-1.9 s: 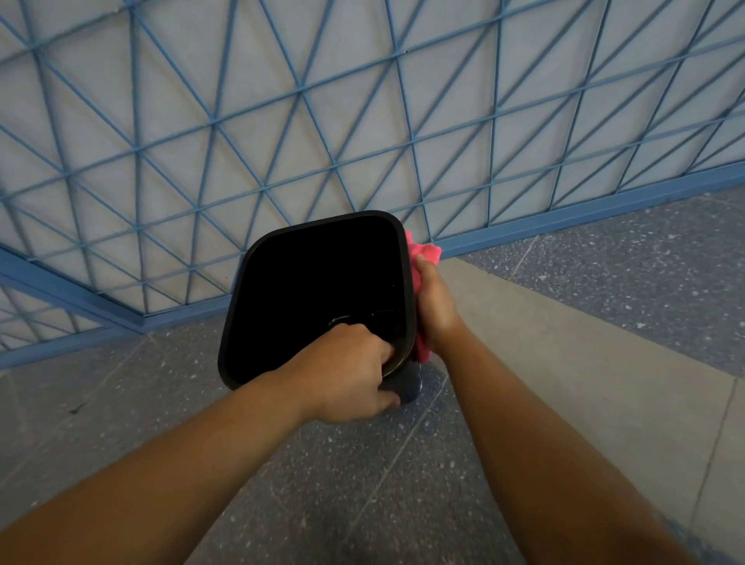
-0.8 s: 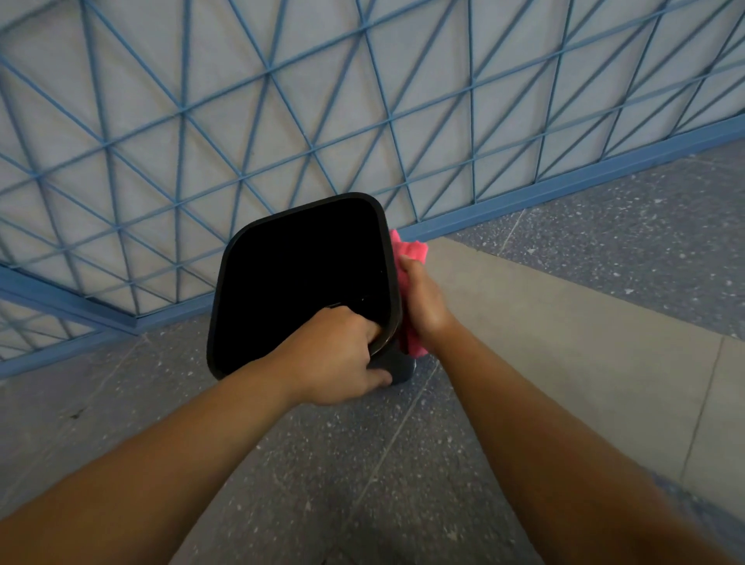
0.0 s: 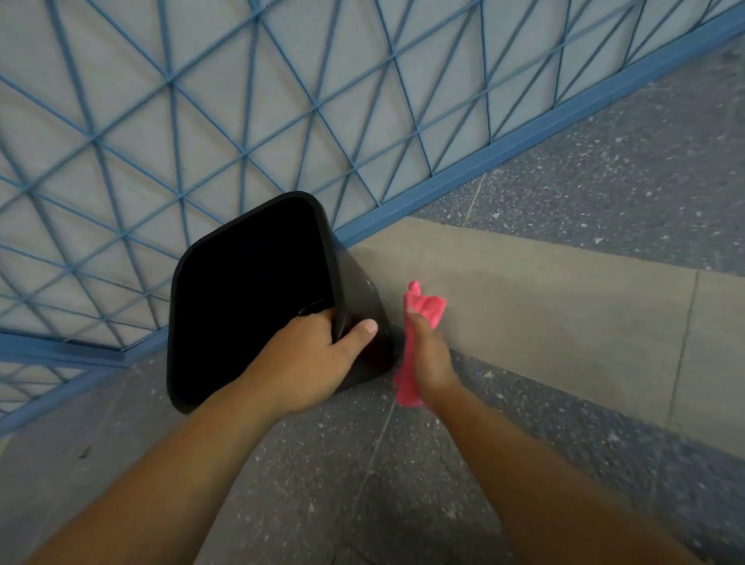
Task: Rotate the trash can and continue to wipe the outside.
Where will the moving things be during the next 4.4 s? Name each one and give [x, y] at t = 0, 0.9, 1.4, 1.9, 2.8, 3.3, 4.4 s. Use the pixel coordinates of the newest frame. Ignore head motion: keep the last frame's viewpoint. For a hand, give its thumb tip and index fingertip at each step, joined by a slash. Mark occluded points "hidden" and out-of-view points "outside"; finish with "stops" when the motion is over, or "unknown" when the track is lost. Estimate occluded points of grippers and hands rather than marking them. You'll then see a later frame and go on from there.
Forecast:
black plastic trash can: [274, 301] [266, 295] [260, 296] stops
pink rag: [413, 333] [391, 327] [379, 323] [381, 332] [372, 313] [387, 327] [382, 332]
left hand: [378, 317]/[372, 311] [363, 337]/[353, 353] [362, 338]/[337, 362] [370, 336]/[356, 358] [373, 336]/[365, 350] [372, 336]/[365, 345] [372, 339]/[357, 353]

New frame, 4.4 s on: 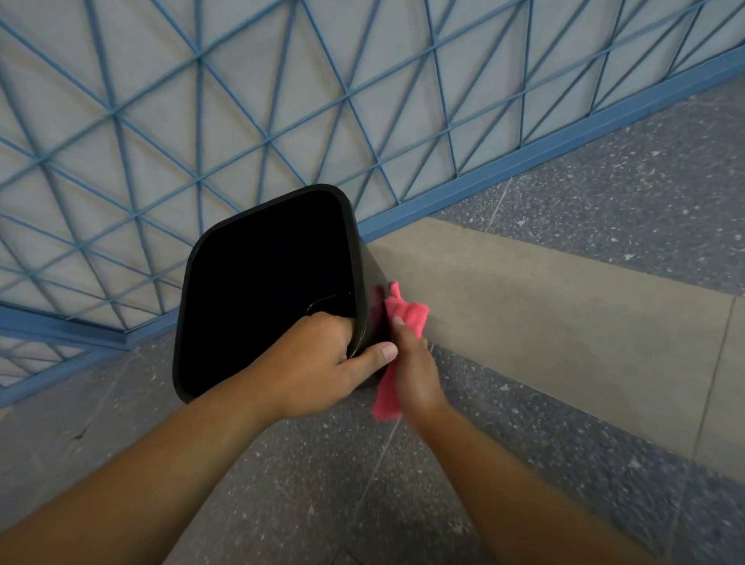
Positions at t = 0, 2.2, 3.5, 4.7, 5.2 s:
pink rag: [398, 335] [394, 294] [397, 304] [386, 278] [393, 350]
left hand: [396, 346]/[375, 357] [384, 348]/[343, 369] [377, 347]/[343, 369] [388, 346]/[346, 365] [400, 336]/[353, 366]
right hand: [391, 312]/[383, 299] [377, 267]/[380, 268] [385, 289]/[383, 280] [370, 262]/[366, 259] [381, 325]/[378, 312]

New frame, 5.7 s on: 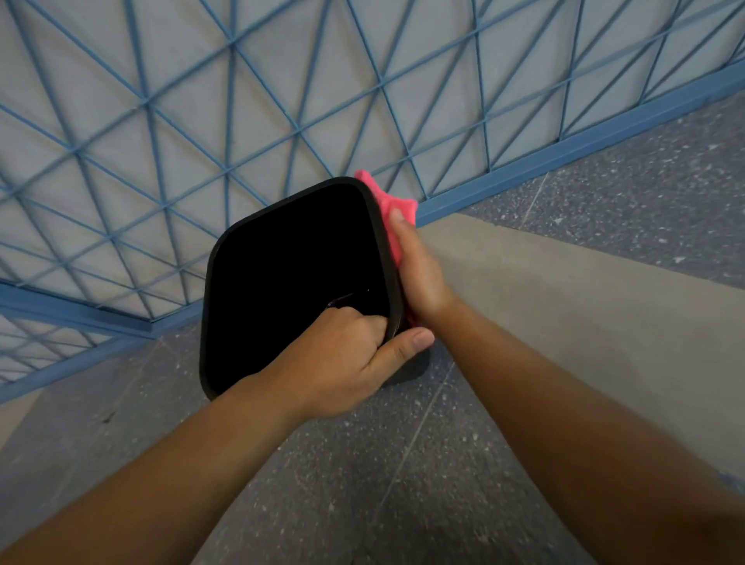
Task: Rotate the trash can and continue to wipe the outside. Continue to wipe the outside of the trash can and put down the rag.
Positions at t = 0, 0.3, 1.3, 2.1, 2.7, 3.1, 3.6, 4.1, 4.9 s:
black plastic trash can: [305, 287] [303, 289] [291, 315] [288, 303] [305, 301] [306, 316] [294, 332] [301, 295] [294, 286]
pink rag: [390, 227] [402, 256] [443, 304] [434, 260] [489, 296] [496, 308] [495, 316] [431, 288] [394, 262]
left hand: [429, 326]/[375, 365] [422, 329]/[376, 366] [381, 333]/[351, 379] [360, 341]/[333, 381] [395, 320]/[377, 340] [229, 414]/[276, 394] [393, 362]/[375, 370] [400, 400]/[399, 342] [409, 369]/[395, 339]
right hand: [383, 215]/[378, 225] [399, 222]/[362, 241] [437, 306]/[427, 269] [431, 222]/[422, 213] [503, 260]/[487, 246] [511, 274]/[491, 250] [512, 277]/[486, 268] [441, 245]/[403, 239] [382, 224]/[370, 211]

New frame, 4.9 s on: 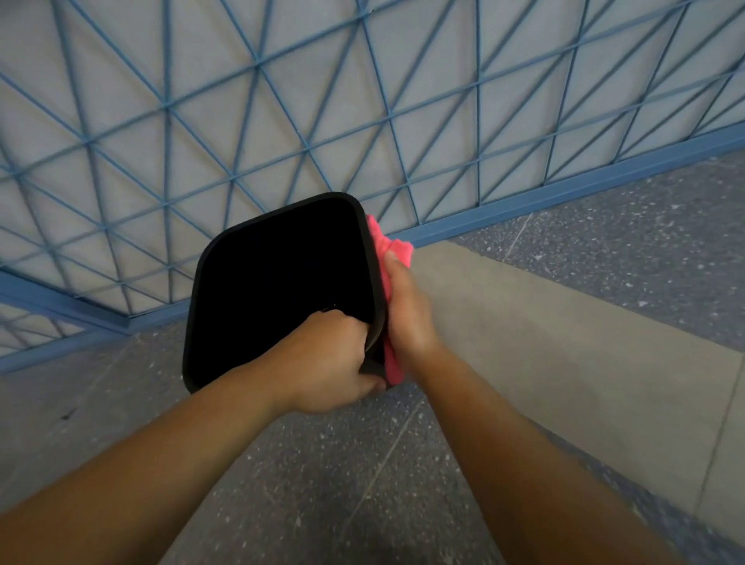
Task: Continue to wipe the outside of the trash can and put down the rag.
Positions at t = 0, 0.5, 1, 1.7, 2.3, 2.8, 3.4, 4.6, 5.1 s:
pink rag: [387, 280] [391, 281] [395, 282] [393, 283] [393, 276] [394, 286] [396, 302] [396, 301] [395, 280]

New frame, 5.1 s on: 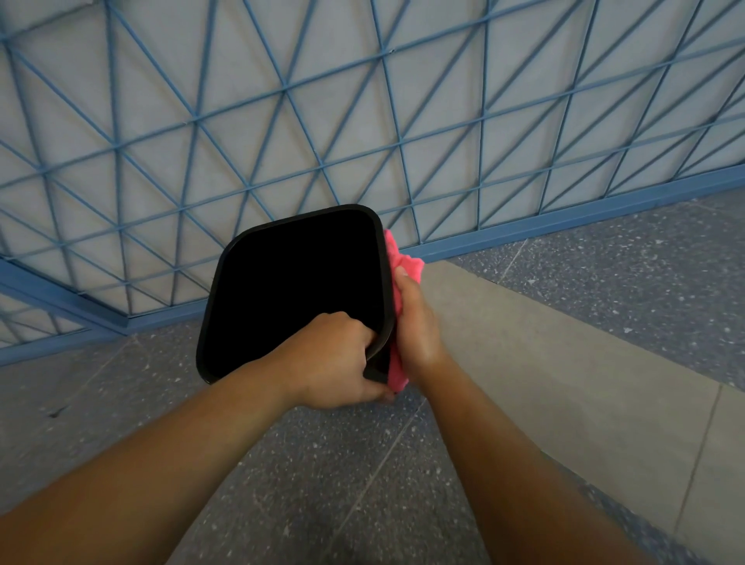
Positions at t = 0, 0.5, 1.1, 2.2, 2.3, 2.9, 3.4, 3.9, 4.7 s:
black plastic trash can: [300, 297] [300, 298] [301, 298] [301, 296] [301, 296] [299, 298] [307, 318] [308, 313] [305, 298]
pink rag: [398, 294] [399, 305] [401, 295] [401, 327] [399, 324] [398, 284] [505, 309] [473, 334] [418, 337]
left hand: [402, 392]/[376, 361] [404, 396]/[374, 369] [404, 397]/[380, 366] [402, 392]/[378, 365] [404, 396]/[378, 368] [399, 389]/[366, 361] [372, 362]/[326, 410] [382, 347]/[374, 334] [374, 382]/[370, 373]
right hand: [386, 263]/[380, 233] [382, 279]/[380, 252] [387, 259]/[387, 231] [399, 291]/[387, 264] [399, 293]/[389, 259] [377, 240]/[367, 266] [529, 265]/[487, 267] [490, 289]/[452, 292] [432, 297]/[430, 279]

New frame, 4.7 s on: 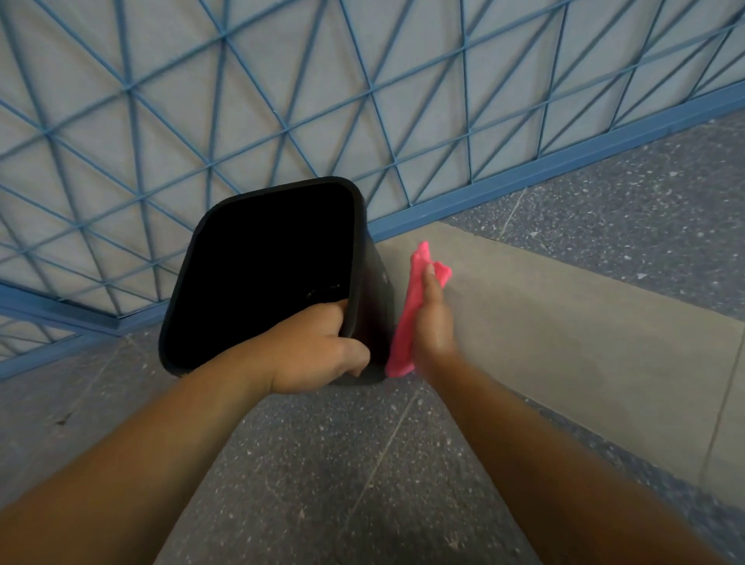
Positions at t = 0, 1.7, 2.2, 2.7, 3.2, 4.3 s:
pink rag: [414, 308] hidden hidden [404, 304] [400, 300] [400, 285]
left hand: [367, 364]/[361, 355] [381, 352]/[375, 348] [400, 349]/[403, 331] [403, 344]/[405, 330] [400, 348]/[395, 338] [391, 348]/[373, 347]

